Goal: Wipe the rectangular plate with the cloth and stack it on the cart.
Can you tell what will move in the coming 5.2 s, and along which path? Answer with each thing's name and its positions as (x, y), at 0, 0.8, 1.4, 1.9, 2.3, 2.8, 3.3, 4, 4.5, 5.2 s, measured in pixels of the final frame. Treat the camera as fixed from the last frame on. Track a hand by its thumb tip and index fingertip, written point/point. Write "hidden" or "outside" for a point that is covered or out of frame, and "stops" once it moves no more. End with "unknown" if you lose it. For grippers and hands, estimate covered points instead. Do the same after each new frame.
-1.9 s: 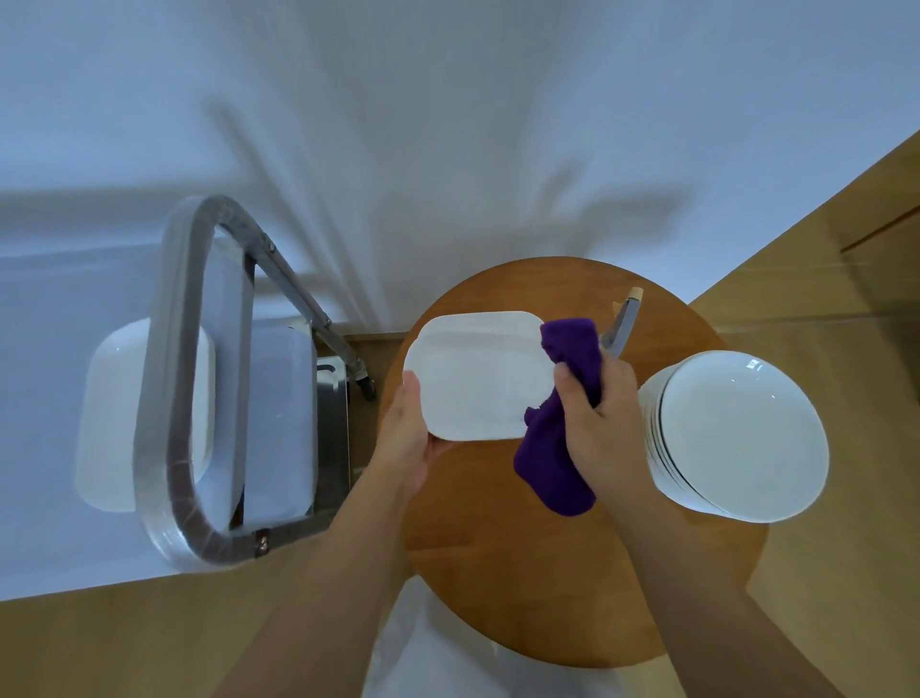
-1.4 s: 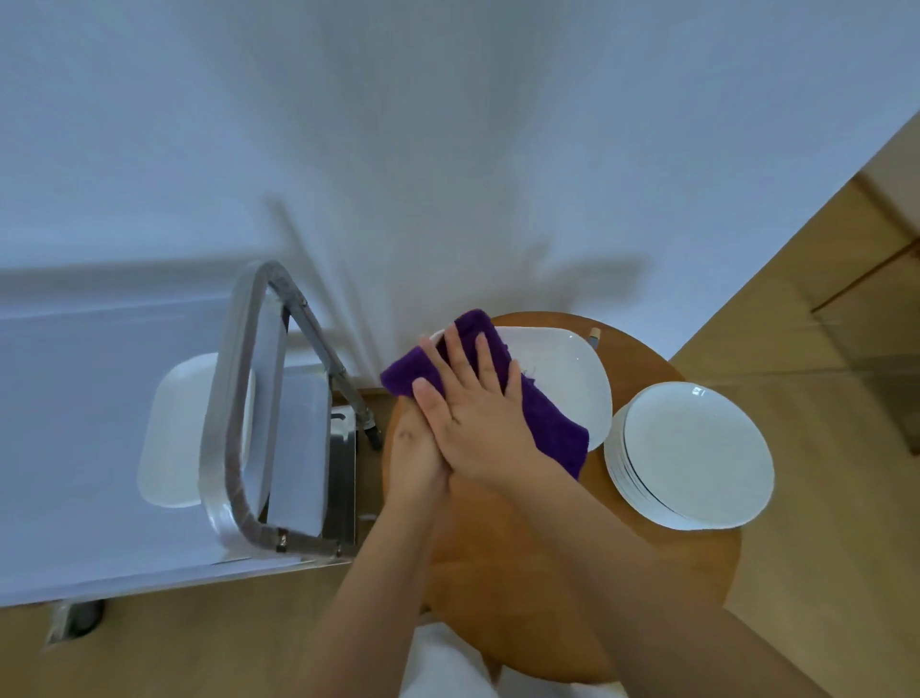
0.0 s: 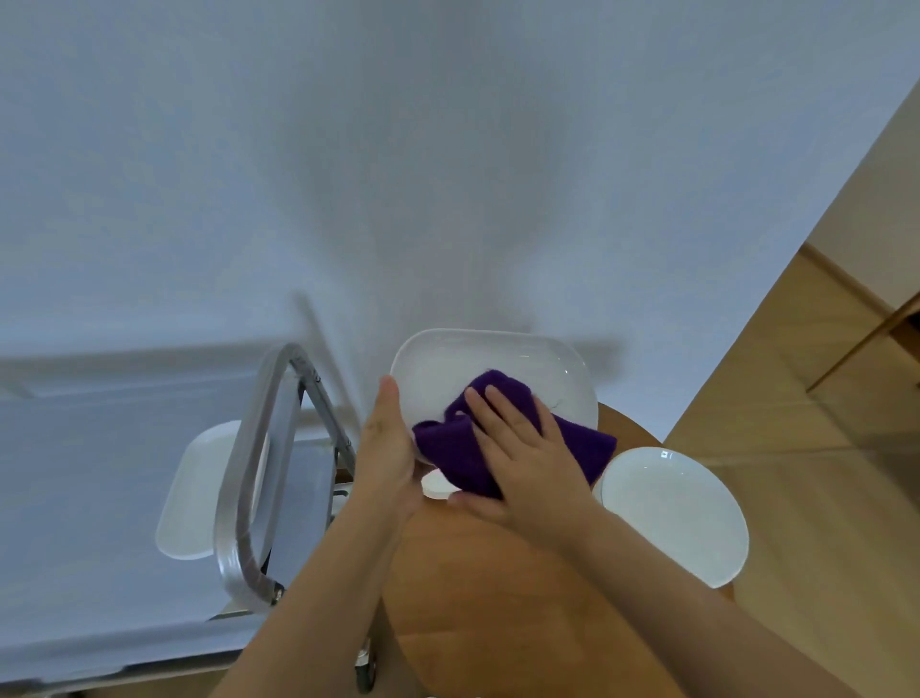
purple cloth: (482, 432) (548, 493) (494, 484) (515, 426) (509, 461) (536, 499) (551, 518) (509, 467) (564, 447) (444, 488)
white rectangular plate: (493, 396) (470, 423) (465, 394) (495, 478) (482, 527) (482, 455) (490, 509) (468, 422) (497, 431) (469, 426)
left hand: (390, 373)/(419, 387) (450, 409)/(460, 393) (468, 403)/(468, 403) (500, 472)/(513, 439) (501, 500)/(503, 463) (488, 430)/(484, 404) (457, 414)/(475, 427) (433, 389)/(447, 381) (429, 434)/(432, 441) (434, 413)/(465, 416)
right hand: (449, 480)/(461, 419) (558, 402)/(542, 417) (548, 430)/(543, 435) (505, 348)/(492, 339) (487, 374)/(463, 378) (514, 412)/(512, 392) (506, 418)/(492, 410) (532, 407)/(530, 380) (561, 403)/(577, 397) (431, 483)/(405, 449)

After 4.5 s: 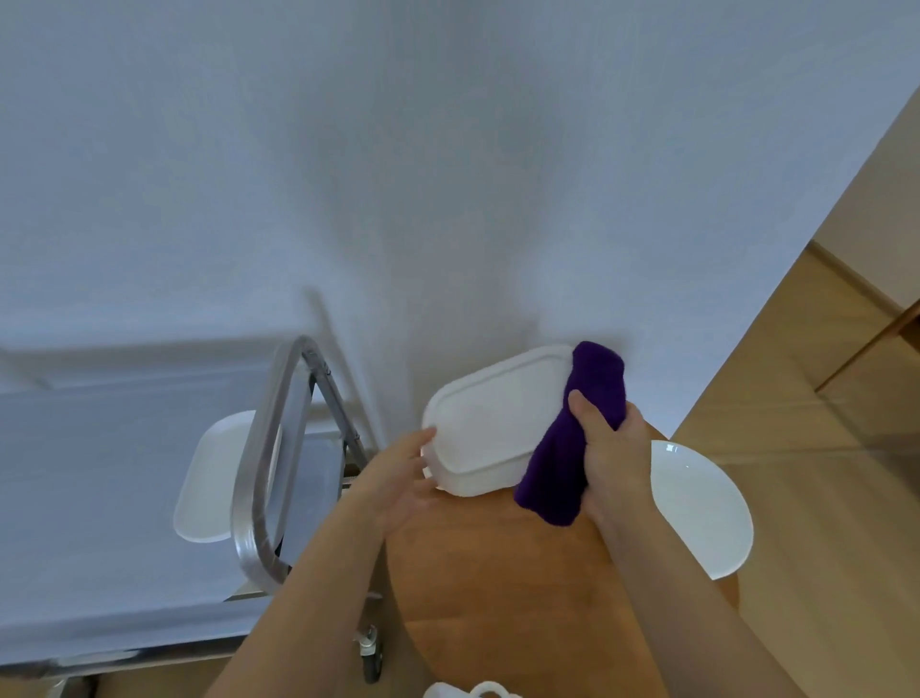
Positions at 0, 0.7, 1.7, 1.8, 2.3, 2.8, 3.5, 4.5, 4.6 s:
purple cloth: (572, 435) (457, 470) (468, 482) (477, 478) (449, 480) (364, 507) (308, 501) (428, 503) (460, 507)
white rectangular plate: (506, 420) (481, 411) (438, 401) (441, 403) (353, 421) (189, 453) (236, 476) (222, 474) (222, 474)
left hand: (440, 421)/(443, 430) (447, 397)/(477, 402) (412, 439)/(418, 367) (412, 436)/(413, 367) (283, 439)/(291, 432) (123, 474)/(134, 477) (178, 493)/(185, 488) (378, 438)/(380, 442) (407, 459)/(405, 468)
right hand: (570, 391)/(586, 386) (444, 464)/(419, 433) (477, 421)/(477, 412) (487, 416)/(483, 414) (467, 410)/(448, 425) (373, 437)/(365, 450) (311, 444)/(305, 454) (434, 448)/(429, 457) (463, 456)/(458, 467)

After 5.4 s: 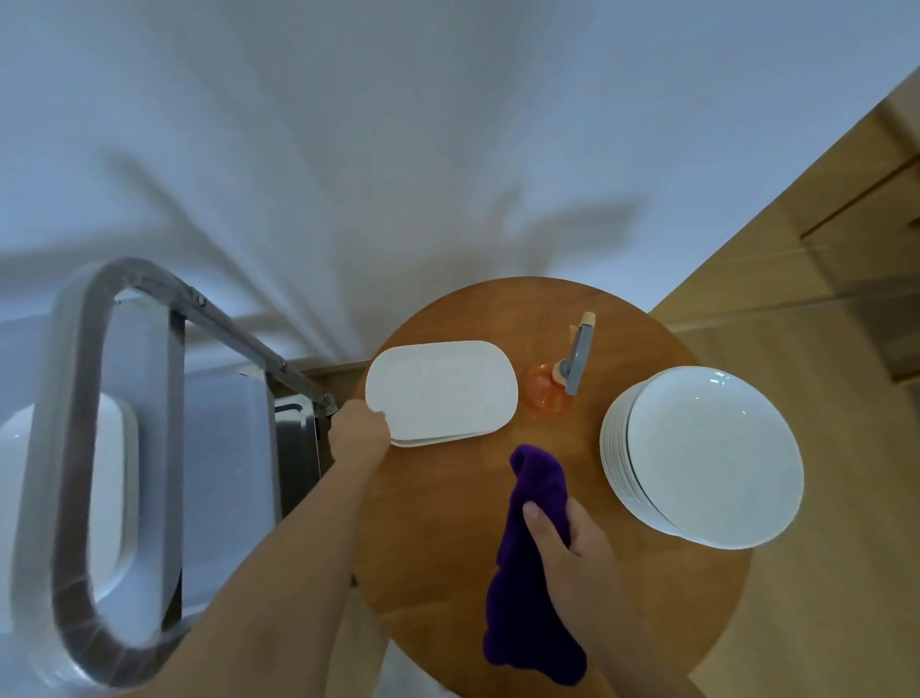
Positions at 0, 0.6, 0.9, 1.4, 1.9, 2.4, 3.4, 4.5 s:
purple cloth: (528, 573) (529, 573) (501, 539) (514, 587) (569, 582) (557, 566) (548, 565) (622, 606)
white rectangular plate: (441, 389) (438, 438) (463, 489) (566, 548) (523, 489) (509, 454) (573, 488) (503, 475)
left hand: (376, 410)/(367, 413) (358, 421)/(362, 414) (372, 445)/(382, 436) (391, 482)/(440, 476) (301, 421)/(373, 442) (369, 365)/(413, 395) (393, 460)/(442, 443) (559, 547)/(528, 451)
right hand: (522, 502)/(521, 512) (537, 495)/(521, 499) (493, 502)/(532, 434) (438, 508)/(454, 403) outside/(427, 542) (556, 624)/(539, 578) (569, 597)/(554, 552) (684, 528)/(676, 442)

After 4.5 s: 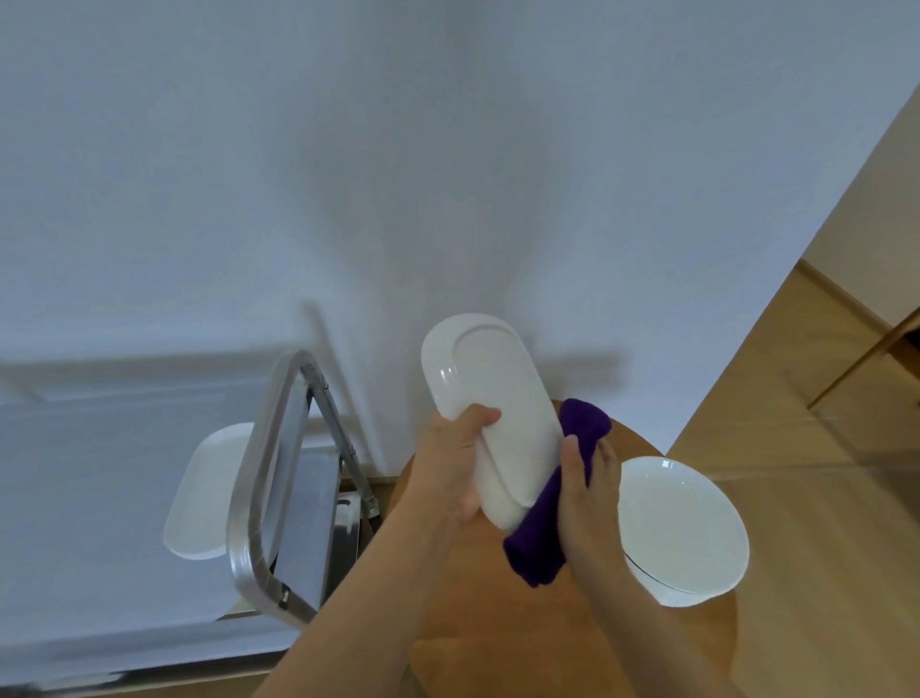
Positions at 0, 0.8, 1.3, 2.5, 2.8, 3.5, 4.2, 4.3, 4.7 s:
purple cloth: (551, 501) (521, 464) (544, 472) (519, 410) (561, 421) (585, 464) (578, 421) (566, 418) (525, 469)
white rectangular plate: (492, 417) (489, 557) (495, 466) (477, 388) (497, 395) (488, 451) (515, 387) (506, 394) (496, 397)
left hand: (505, 415)/(500, 396) (506, 516)/(518, 489) (487, 462)/(510, 440) (467, 371)/(489, 373) (473, 372)/(485, 360) (439, 373)/(468, 379) (484, 354)/(512, 349) (507, 365)/(532, 365) (526, 430)/(537, 406)
right hand: (565, 435)/(581, 425) (490, 436)/(469, 403) (512, 408)/(522, 382) (491, 414)/(484, 387) (559, 383)/(559, 360) (529, 376)/(538, 408) (571, 375)/(575, 350) (542, 373)/(540, 347) (546, 383)/(506, 396)

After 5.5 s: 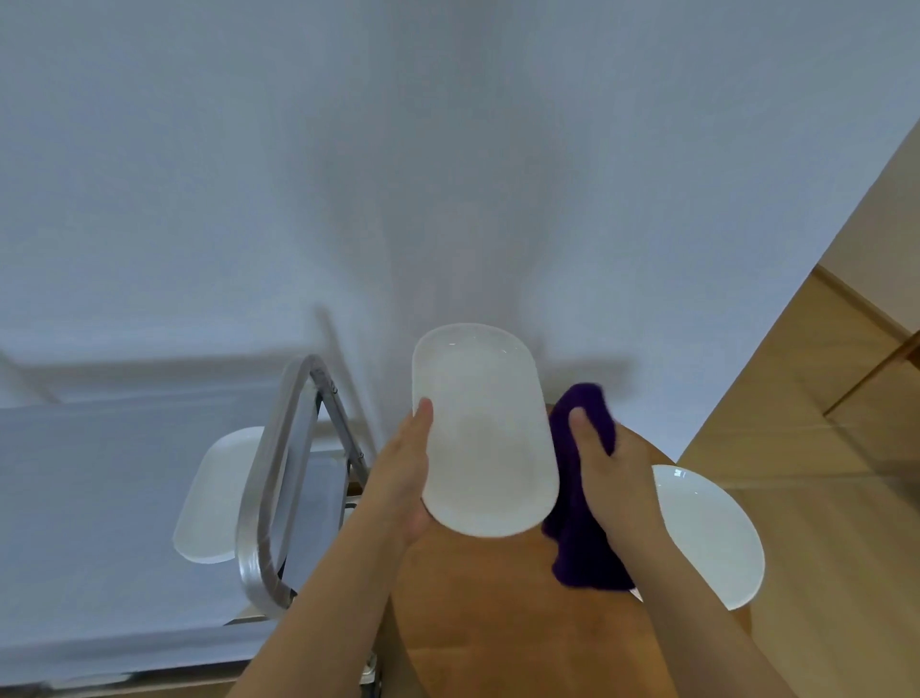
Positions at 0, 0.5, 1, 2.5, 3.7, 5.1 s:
purple cloth: (578, 489) (590, 424) (491, 480) (306, 472) (383, 499) (520, 537)
white rectangular plate: (483, 429) (515, 472) (457, 426) (209, 488) (222, 490) (222, 490)
left hand: (428, 399)/(445, 400) (484, 409)/(512, 395) (394, 392)/(421, 401) (158, 480)/(169, 486) (224, 402)/(213, 383) (426, 476)/(423, 471)
right hand: (574, 406)/(568, 439) (507, 358)/(529, 322) (416, 557)/(416, 483) (305, 441)/(301, 413) (384, 480)/(387, 446) (523, 514)/(530, 494)

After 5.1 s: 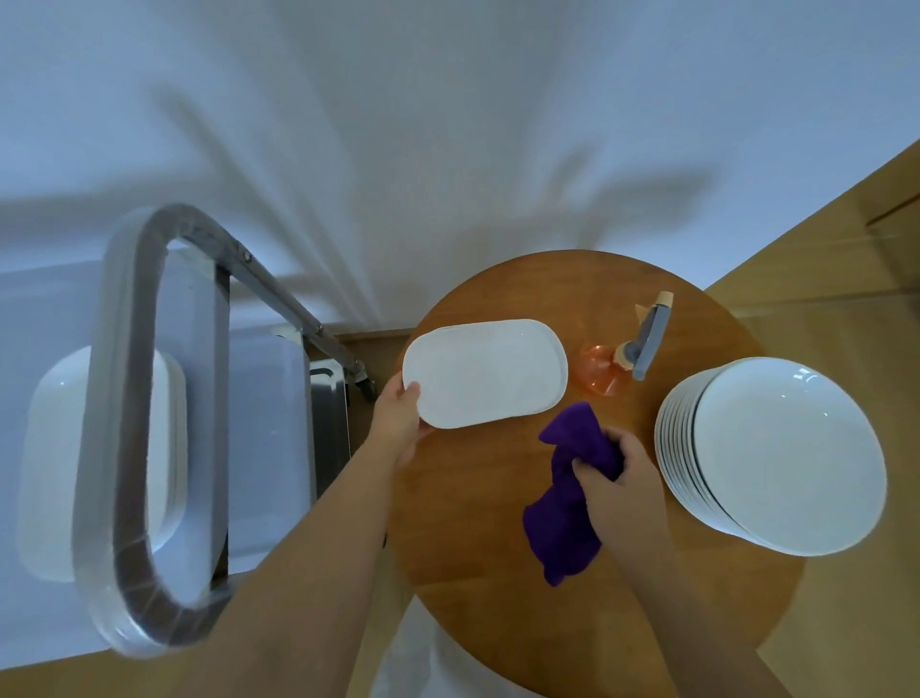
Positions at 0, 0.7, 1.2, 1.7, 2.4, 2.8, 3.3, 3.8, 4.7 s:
purple cloth: (569, 492) (679, 456) (796, 508) (731, 586) (701, 562) (699, 561) (782, 668) outside (804, 559)
white rectangular plate: (483, 374) (535, 460) (626, 504) (695, 496) (615, 567) (643, 444) (599, 639) (659, 581) outside
left hand: (417, 382)/(410, 369) (416, 445)/(440, 426) (489, 501)/(490, 445) (473, 516)/(526, 469) (479, 410)/(508, 437) (533, 493)/(560, 436) (586, 603)/(617, 549) unknown
right hand: (572, 458)/(582, 427) (655, 441)/(698, 396) (662, 458)/(711, 376) (529, 686)/(481, 477) (732, 637)/(682, 650) (635, 619)/(612, 592) outside outside (759, 646)/(717, 421)

